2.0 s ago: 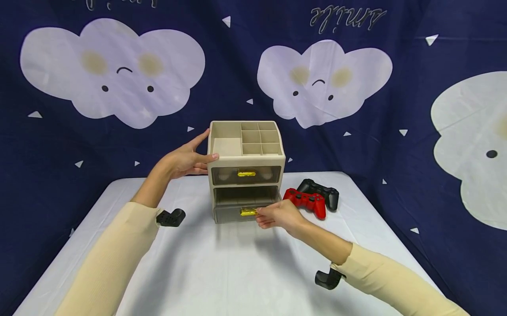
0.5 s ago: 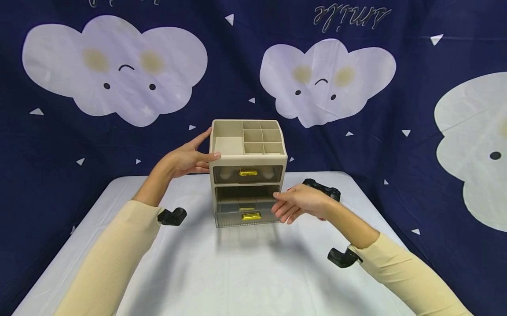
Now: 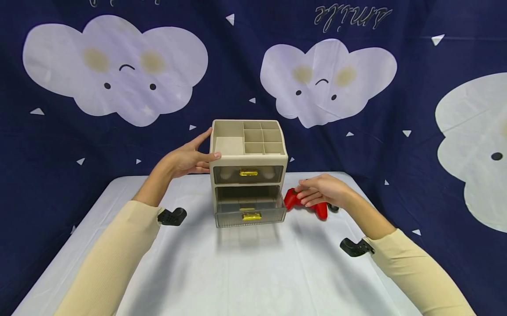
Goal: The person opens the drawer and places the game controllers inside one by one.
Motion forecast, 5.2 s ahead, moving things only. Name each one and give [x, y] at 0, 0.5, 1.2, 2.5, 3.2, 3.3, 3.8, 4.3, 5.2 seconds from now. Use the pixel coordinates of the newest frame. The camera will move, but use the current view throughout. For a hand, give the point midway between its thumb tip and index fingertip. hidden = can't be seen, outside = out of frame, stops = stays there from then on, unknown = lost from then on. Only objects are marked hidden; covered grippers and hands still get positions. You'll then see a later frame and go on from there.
red game controller: [306, 199] [306, 199] [306, 199] [305, 199] [304, 201] [304, 201] [304, 201] [305, 202] [311, 183]
right hand: [299, 188] [307, 186] [315, 188] [311, 200] [310, 202] [310, 203] [310, 204] [311, 204] [318, 185]

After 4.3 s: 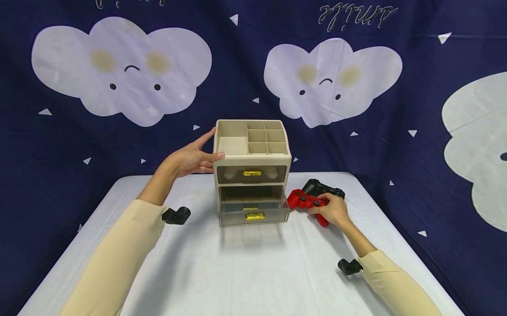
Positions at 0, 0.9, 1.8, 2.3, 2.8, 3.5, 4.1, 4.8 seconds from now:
red game controller: [309, 203] [314, 184] [311, 184] [308, 188] [306, 189] [291, 196] [271, 194] [253, 197]
right hand: [315, 205] [322, 185] [318, 185] [316, 190] [314, 193] [298, 198] [277, 196] [260, 199]

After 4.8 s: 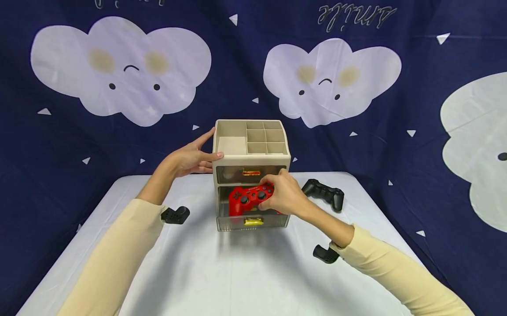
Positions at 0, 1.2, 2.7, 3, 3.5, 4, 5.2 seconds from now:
clear drawer with gold handle: [253, 220] [253, 220] [254, 221] [254, 220] [253, 216] [251, 204] [251, 193]
right hand: [260, 199] [258, 204] [276, 201] [279, 197] [278, 193] [275, 185] [273, 187]

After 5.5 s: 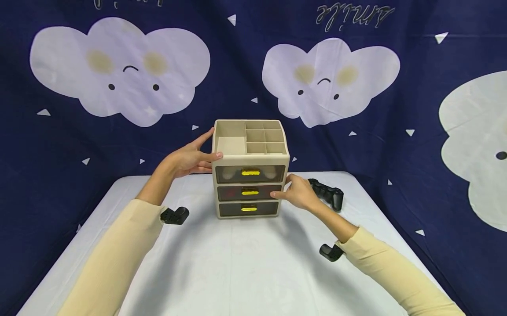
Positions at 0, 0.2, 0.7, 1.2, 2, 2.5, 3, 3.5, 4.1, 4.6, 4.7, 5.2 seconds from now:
clear drawer with gold handle: [249, 209] [249, 209] [249, 209] [249, 209] [249, 209] [249, 209] [249, 209] [249, 214] [251, 232] [249, 235] stops
right hand: [277, 190] [280, 195] [265, 208] [254, 209] [254, 211] [254, 209] [254, 209] [253, 215] [256, 236] stops

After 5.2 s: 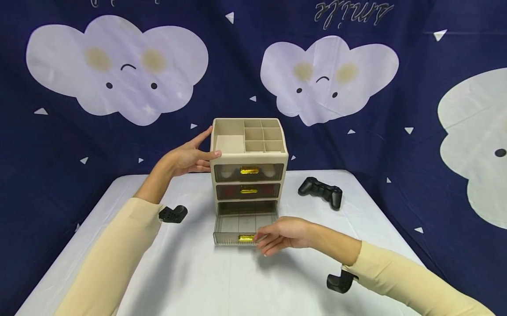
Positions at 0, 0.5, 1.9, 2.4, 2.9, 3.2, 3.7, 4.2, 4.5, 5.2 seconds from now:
right hand: [257, 237] [272, 205] [318, 182] [330, 185] [331, 185] [330, 184] [329, 186] [329, 188] [328, 190] [330, 186]

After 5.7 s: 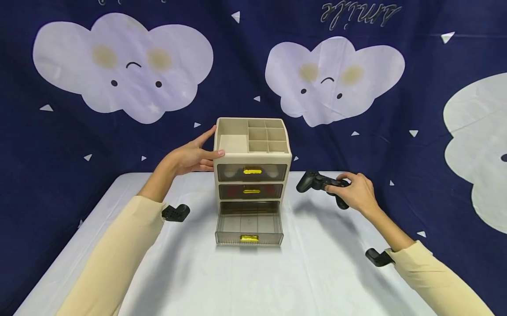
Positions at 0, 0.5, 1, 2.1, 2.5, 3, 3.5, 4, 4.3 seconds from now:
black game controller: [323, 183] [317, 190] [300, 204] [272, 210] [263, 211] [256, 215] [250, 215] stops
right hand: [333, 185] [325, 190] [307, 203] [278, 210] [269, 210] [260, 212] [254, 212] stops

